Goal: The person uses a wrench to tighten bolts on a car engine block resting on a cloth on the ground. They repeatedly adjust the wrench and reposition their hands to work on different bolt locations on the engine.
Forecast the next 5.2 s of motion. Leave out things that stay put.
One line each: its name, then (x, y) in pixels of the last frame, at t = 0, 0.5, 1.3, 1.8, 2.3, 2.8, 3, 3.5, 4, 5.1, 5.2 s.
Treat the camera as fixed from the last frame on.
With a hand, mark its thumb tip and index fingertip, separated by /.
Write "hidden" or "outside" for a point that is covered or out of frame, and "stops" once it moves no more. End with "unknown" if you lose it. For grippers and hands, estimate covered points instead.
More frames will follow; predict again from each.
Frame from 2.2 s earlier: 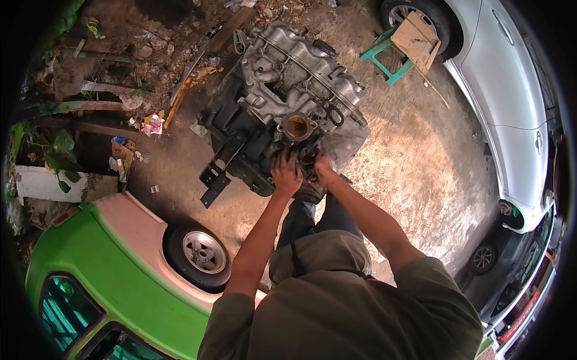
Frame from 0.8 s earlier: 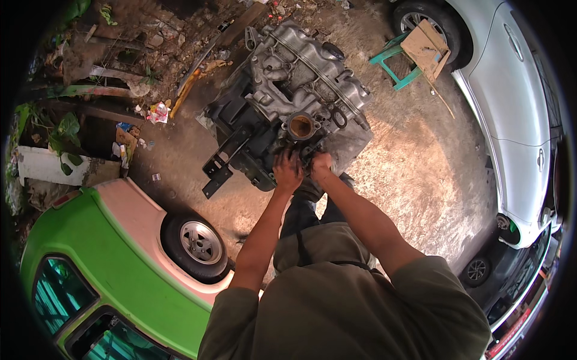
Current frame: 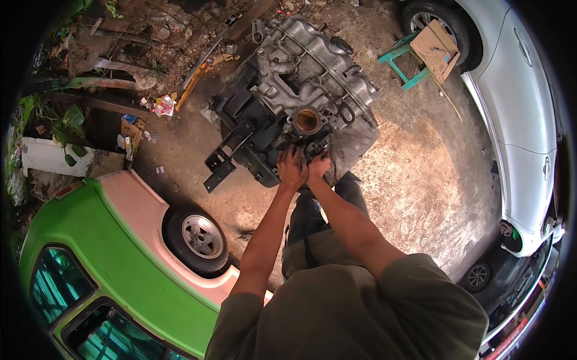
slim metal wrench: (322, 156) (322, 157) (328, 157) (334, 150) (334, 145) (334, 144) (335, 144) (322, 156) (328, 162) (338, 133) (338, 131)
right hand: (323, 148)/(319, 151) (323, 151)/(322, 153) (327, 152)/(323, 155) (334, 149)/(328, 151) (335, 143)/(328, 148) (345, 141)/(330, 148) (345, 140)/(331, 148) (318, 161)/(321, 154) (330, 159)/(329, 156) (343, 133)/(340, 125) (342, 132)/(339, 124)

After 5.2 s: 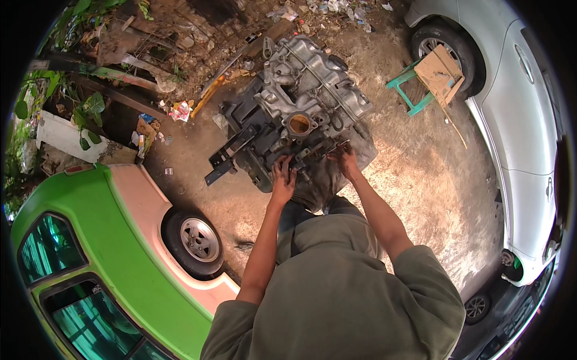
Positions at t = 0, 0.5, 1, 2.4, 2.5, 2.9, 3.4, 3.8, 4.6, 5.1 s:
slim metal wrench: (337, 147) (337, 148) (333, 150) (334, 153) (334, 149) (334, 147) (327, 164) (344, 156) (335, 148) (337, 149)
right hand: (340, 148)/(339, 141) (340, 147)/(337, 142) (329, 154)/(331, 149) (345, 150)/(340, 147) (344, 149)/(340, 146) (338, 148)/(337, 145) (328, 173)/(322, 168) (346, 154)/(345, 151) (339, 148)/(334, 146) (340, 148)/(337, 145)

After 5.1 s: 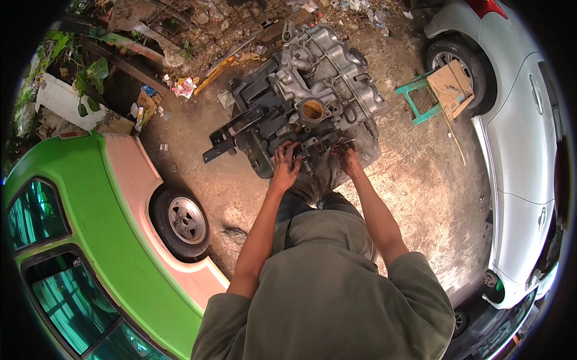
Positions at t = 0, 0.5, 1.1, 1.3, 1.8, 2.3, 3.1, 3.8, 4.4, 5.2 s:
slim metal wrench: (341, 144) (341, 144) (341, 143) (341, 143) (340, 145) (324, 163) (338, 147) (335, 146) (341, 144) (320, 156)
right hand: (344, 143)/(341, 140) (345, 144)/(341, 138) (346, 146)/(341, 138) (346, 149)/(340, 139) (338, 151)/(339, 143) (325, 170)/(319, 165) (340, 147)/(338, 143) (341, 148)/(336, 143) (341, 147)/(341, 139) (324, 168)/(317, 162)

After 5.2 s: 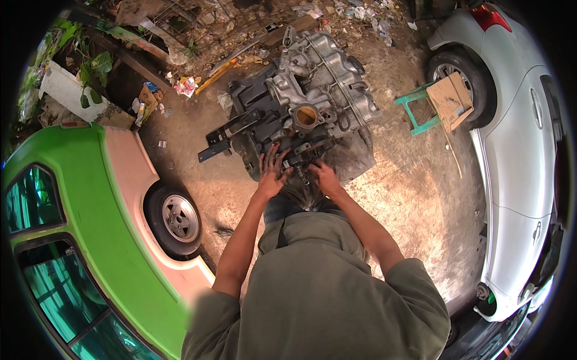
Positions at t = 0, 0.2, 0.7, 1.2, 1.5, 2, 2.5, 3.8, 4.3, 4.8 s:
slim metal wrench: (314, 162) (329, 158) (337, 150) (335, 152) (324, 160) (335, 164) (338, 155) (322, 162) (345, 153) (336, 151)
right hand: (317, 174)/(310, 168) (324, 165)/(323, 157) (339, 151)/(334, 147) (335, 154)/(333, 151) (321, 160)/(321, 156) (330, 166)/(333, 159) (339, 154)/(338, 152) (322, 168)/(319, 162) (342, 155)/(340, 151) (336, 154)/(333, 149)

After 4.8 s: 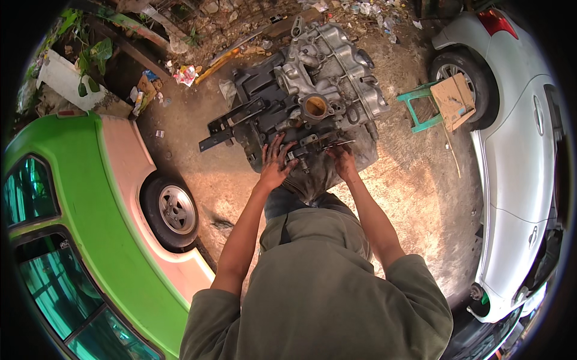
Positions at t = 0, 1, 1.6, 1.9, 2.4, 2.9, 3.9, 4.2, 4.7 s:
slim metal wrench: (340, 144) (344, 145) (334, 147) (333, 149) (340, 147) (343, 151) (340, 145) (337, 145) (335, 164)
right hand: (340, 147)/(336, 142) (346, 149)/(342, 142) (339, 146)/(335, 145) (337, 147)/(334, 146) (330, 154)/(331, 147) (336, 150)/(339, 146) (338, 147)/(340, 140) (329, 150)/(331, 144) (333, 166)/(330, 160)

